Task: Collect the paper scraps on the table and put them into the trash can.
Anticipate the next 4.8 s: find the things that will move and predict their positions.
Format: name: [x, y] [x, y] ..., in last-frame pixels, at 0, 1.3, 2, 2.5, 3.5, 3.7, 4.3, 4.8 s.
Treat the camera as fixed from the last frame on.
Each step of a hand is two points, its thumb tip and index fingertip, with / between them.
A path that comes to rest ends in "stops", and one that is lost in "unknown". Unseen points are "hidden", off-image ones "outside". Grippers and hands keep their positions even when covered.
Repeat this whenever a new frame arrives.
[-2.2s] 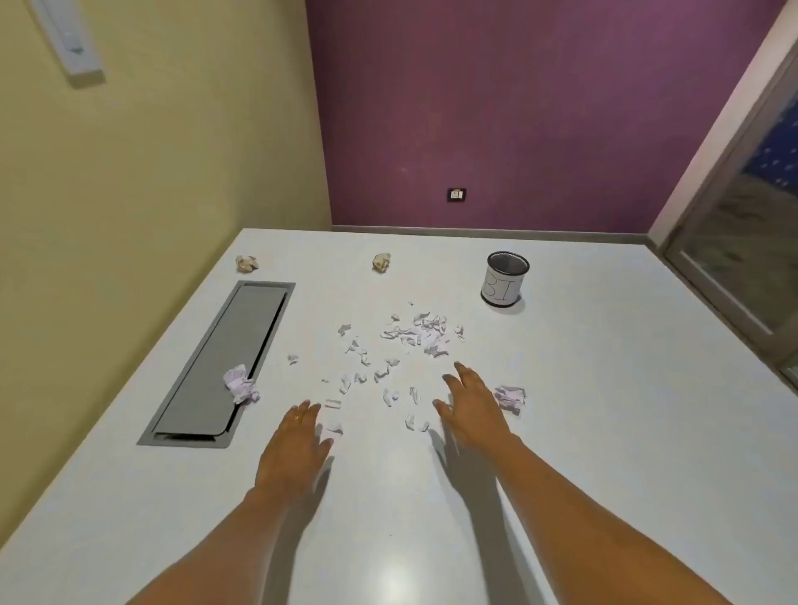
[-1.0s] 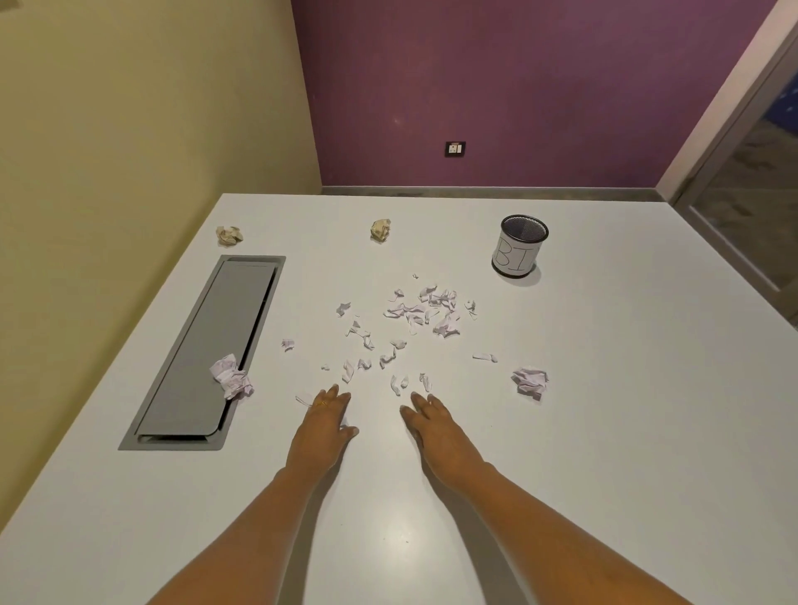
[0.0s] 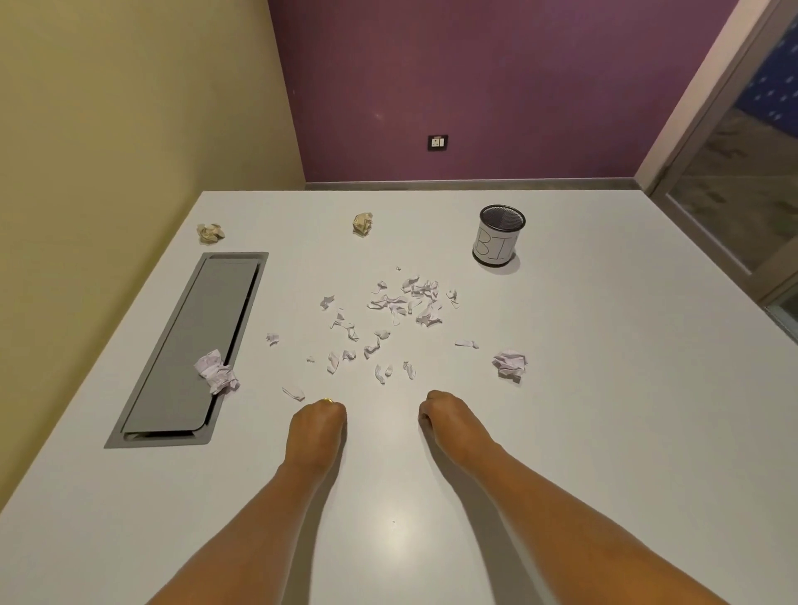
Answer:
clump of white paper scraps: [429, 317] [429, 317] [429, 317] [429, 317] [439, 342] [445, 322] [492, 217] hidden
thin white paper strip: [466, 344] [466, 344] [466, 344] [466, 344] [467, 343] [477, 324] [509, 215] hidden
left hand: [320, 425]/[333, 427] [484, 206]/[492, 204] [455, 238]/[458, 225] [423, 303]/[420, 302] [432, 325]/[429, 330] [434, 305]/[433, 311] [484, 206]/[481, 212] [472, 221]/[469, 219]
right hand: [442, 417]/[435, 422] [514, 215]/[502, 216] [522, 222]/[509, 217] [473, 319]/[465, 318] [478, 339]/[465, 342] [487, 319]/[474, 321] [518, 216]/[506, 214] [523, 217]/[508, 212]

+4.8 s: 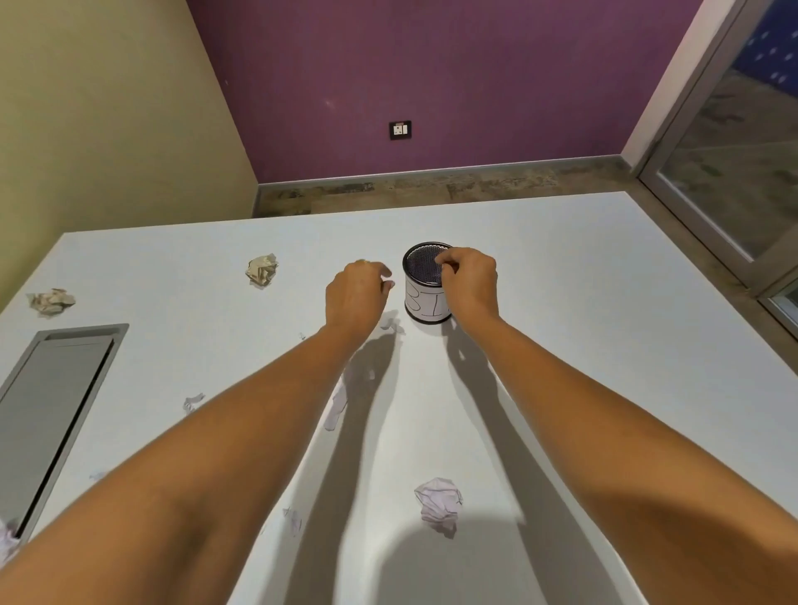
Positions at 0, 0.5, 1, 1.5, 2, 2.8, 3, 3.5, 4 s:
small crumpled white paper scraps: [371, 378] [371, 378] [371, 378] [382, 328] [394, 274] hidden hidden hidden hidden
bunch of white paper scraps: [334, 369] [334, 369] [334, 369] [334, 369] [334, 369] [334, 369] [334, 369] [337, 364] [381, 286]
left hand: [387, 277]/[386, 270] [313, 407]/[311, 391] [316, 422]/[296, 394] stops
right hand: [458, 267]/[438, 258] [410, 362]/[396, 358] [363, 386]/[367, 340] [379, 358]/[372, 348] [401, 287]/[390, 279] [377, 294]/[369, 288] [327, 359]/[331, 339] [348, 360]/[346, 355] [390, 293]/[389, 291]

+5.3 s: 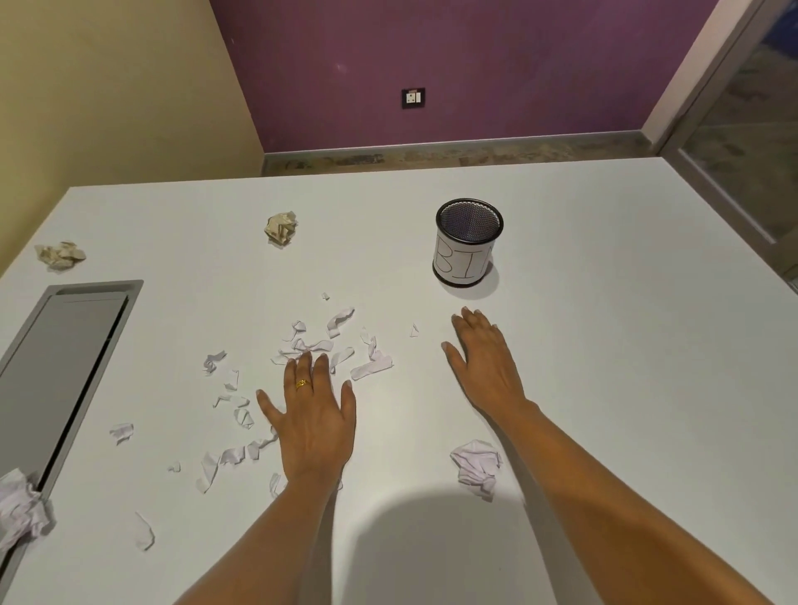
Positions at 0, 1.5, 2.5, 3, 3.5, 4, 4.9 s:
long white paper scraps: [372, 365] [403, 354] hidden hidden hidden hidden hidden
twisted white paper scraps: [339, 321] [339, 321] [338, 310] [337, 305] [335, 339] [380, 316] [478, 213]
left hand: [342, 383]/[320, 358] [384, 347]/[401, 358] [428, 218]/[432, 205] [340, 313]/[344, 301] [339, 355]/[345, 334] [376, 309]/[376, 304] [474, 209]/[472, 199]

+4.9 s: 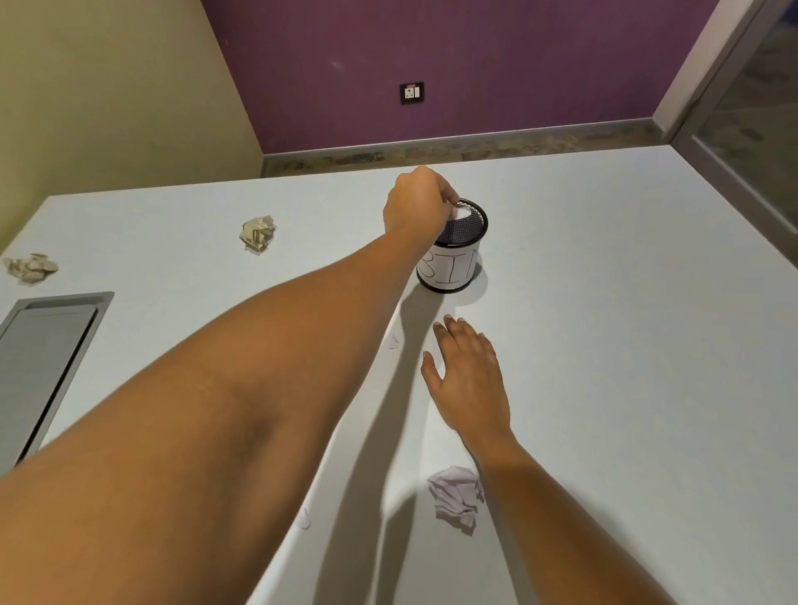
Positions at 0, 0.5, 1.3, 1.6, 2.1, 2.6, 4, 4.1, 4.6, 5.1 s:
bunch of torn white paper scraps: [268, 367] [268, 367] [268, 367] [268, 367] [279, 362] [290, 357] hidden hidden hidden hidden
curled white paper scraps: hidden hidden hidden hidden hidden [337, 363] [337, 363] [337, 363] [330, 371] [322, 378]
left hand: [455, 208]/[453, 197] [409, 238]/[409, 237] [196, 417]/[183, 397] [194, 418]/[179, 399] [193, 415]/[177, 399] [195, 416]/[180, 402] stops
right hand: [430, 353]/[439, 321] [430, 352]/[439, 322] [377, 354]/[384, 319] [315, 340]/[338, 308] [245, 359]/[248, 334] [305, 342]/[293, 344] [434, 215]/[419, 211] [406, 232]/[391, 228] [317, 384]/[315, 351] [343, 392]/[334, 395]

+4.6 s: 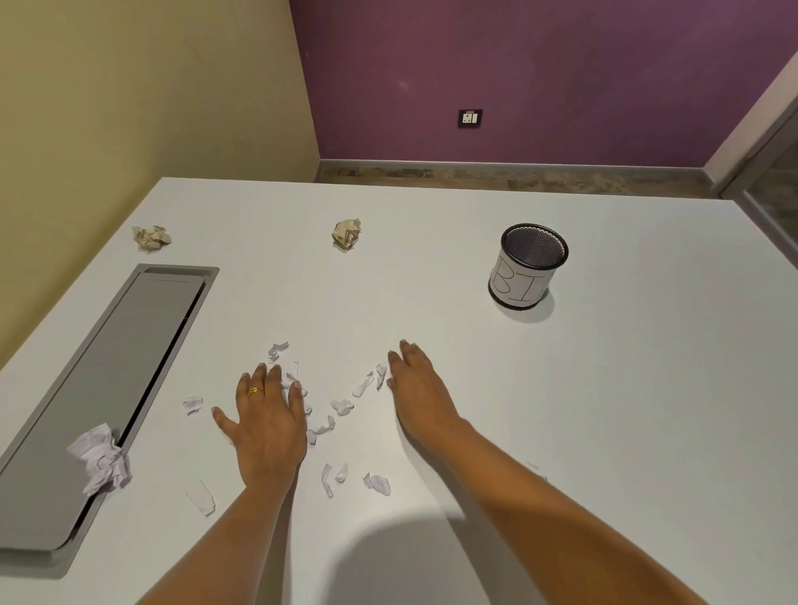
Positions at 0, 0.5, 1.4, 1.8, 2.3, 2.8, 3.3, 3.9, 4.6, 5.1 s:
curled white paper scraps: [406, 364] [399, 369] [517, 248] hidden hidden hidden hidden hidden hidden hidden
narrow white paper scraps: [372, 380] [372, 380] [372, 380] [372, 380] [372, 380] [376, 376] [387, 379] [465, 313] hidden hidden
left hand: [291, 389]/[274, 373] [292, 388]/[275, 373] [292, 389]/[274, 374] [294, 385]/[280, 374] [314, 393]/[311, 373] [365, 399]/[386, 343] [386, 377]/[389, 369] [462, 313]/[464, 307] [519, 246]/[531, 229] [444, 311]/[449, 294]
right hand: [397, 374]/[394, 344] [419, 383]/[410, 386] [530, 247]/[519, 241] [482, 310]/[466, 301] [448, 363]/[446, 342] [448, 363]/[448, 345] [448, 365]/[448, 347] [445, 367]/[448, 349] [453, 369]/[450, 357] [446, 368]/[447, 350]

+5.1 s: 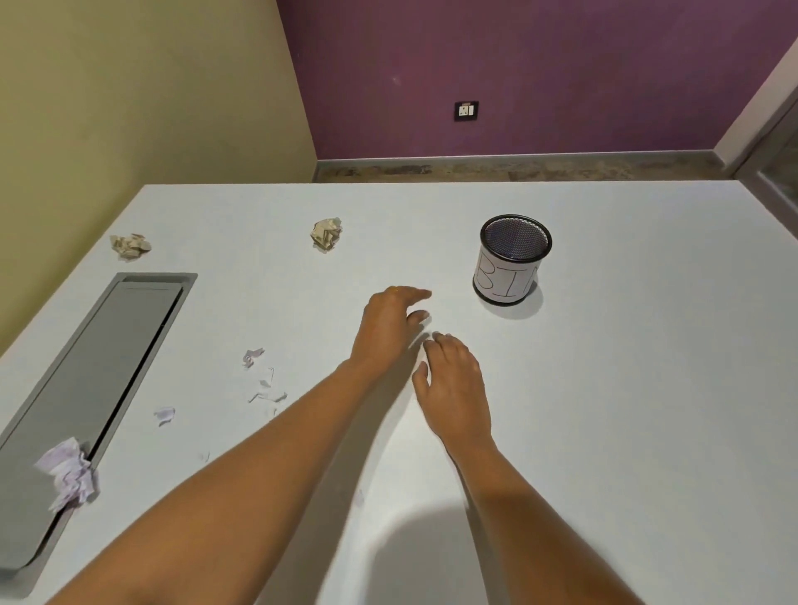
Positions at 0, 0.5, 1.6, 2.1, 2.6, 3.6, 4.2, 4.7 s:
small folded white paper scraps: [253, 357] hidden [286, 375] [425, 273] [518, 240] hidden hidden hidden
left hand: [421, 311]/[427, 292] [295, 367]/[281, 337] [273, 373]/[284, 376] [419, 269]/[425, 260] [511, 232]/[516, 228] [524, 248]/[523, 216] [500, 233]/[513, 185] [491, 246]/[488, 223]

